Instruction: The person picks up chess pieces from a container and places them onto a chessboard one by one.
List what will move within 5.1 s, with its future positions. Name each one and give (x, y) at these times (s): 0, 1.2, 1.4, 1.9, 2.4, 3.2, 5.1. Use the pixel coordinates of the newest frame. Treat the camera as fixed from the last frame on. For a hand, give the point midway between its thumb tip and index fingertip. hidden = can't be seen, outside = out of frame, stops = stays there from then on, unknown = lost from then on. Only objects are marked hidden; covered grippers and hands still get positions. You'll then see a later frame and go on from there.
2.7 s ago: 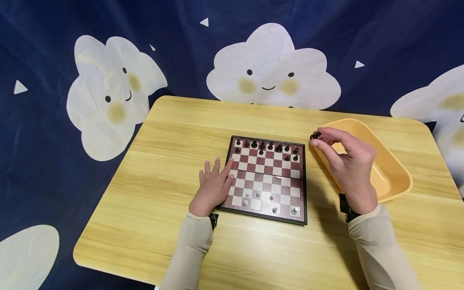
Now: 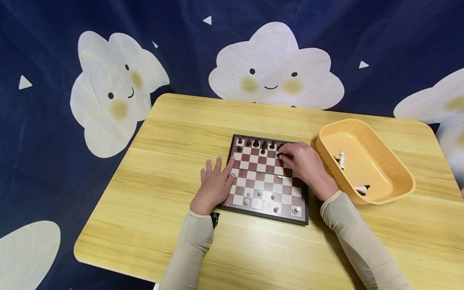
right hand: (280, 154) (279, 153) (284, 156) (339, 148) (339, 159) (342, 166) (344, 159)

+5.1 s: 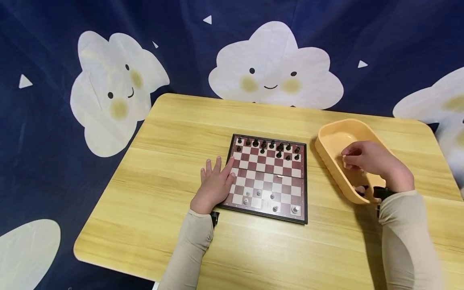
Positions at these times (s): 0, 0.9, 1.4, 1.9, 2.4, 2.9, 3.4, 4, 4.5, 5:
black chess pawn: hidden (346, 151) (345, 151) (348, 152) (333, 139) (290, 143) (276, 149) (271, 153) stops
right hand: (343, 158) (345, 153) (348, 151) (347, 149) (336, 142) (294, 142) (279, 147) (274, 150) stops

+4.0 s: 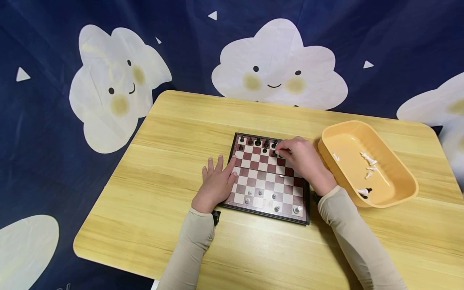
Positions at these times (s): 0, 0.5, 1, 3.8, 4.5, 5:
black chess pawn: (369, 190) (369, 190) (369, 190) (364, 178) (357, 159) (340, 150)
right hand: (277, 150) (276, 150) (275, 151) (366, 179) (358, 160) (341, 149)

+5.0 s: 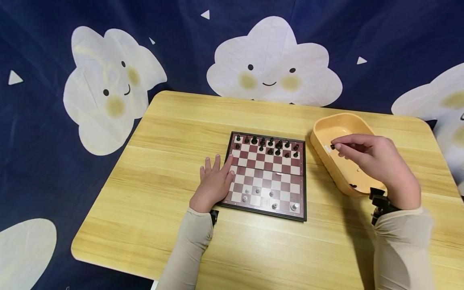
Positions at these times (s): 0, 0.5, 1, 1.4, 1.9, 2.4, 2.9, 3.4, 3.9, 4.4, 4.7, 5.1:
black chess pawn: (334, 147) (313, 144) (302, 146) (288, 148) (271, 149) (257, 149) (252, 147) stops
right hand: (336, 146) (315, 145) (306, 147) (291, 149) (272, 152) (258, 149) (251, 148) (255, 148) (253, 147) (253, 147) (282, 153) (361, 159)

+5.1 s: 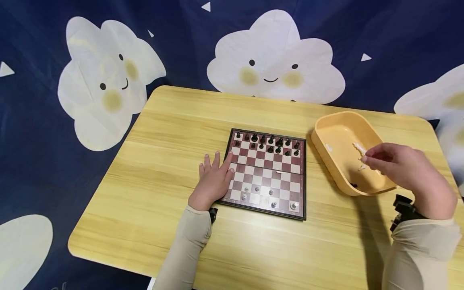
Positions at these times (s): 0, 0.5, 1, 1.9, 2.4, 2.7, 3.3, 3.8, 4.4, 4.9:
black chess pawn: (355, 185) hidden hidden (338, 166) (333, 158) (327, 159) (276, 194) (279, 184) (293, 164) (289, 150)

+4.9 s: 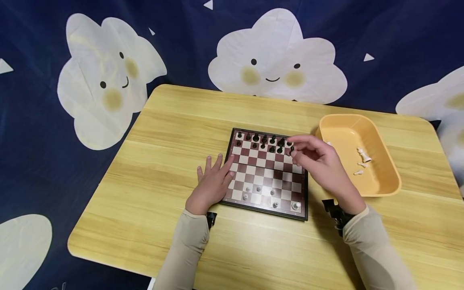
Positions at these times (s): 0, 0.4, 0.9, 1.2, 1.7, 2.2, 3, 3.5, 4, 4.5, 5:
black chess pawn: (292, 150) (278, 147) (263, 140) (255, 139) (250, 143) stops
right hand: (291, 150) (278, 145) (263, 139) (257, 139) (249, 141) (246, 143) (244, 144) (244, 144) (245, 146) (317, 143) (332, 174)

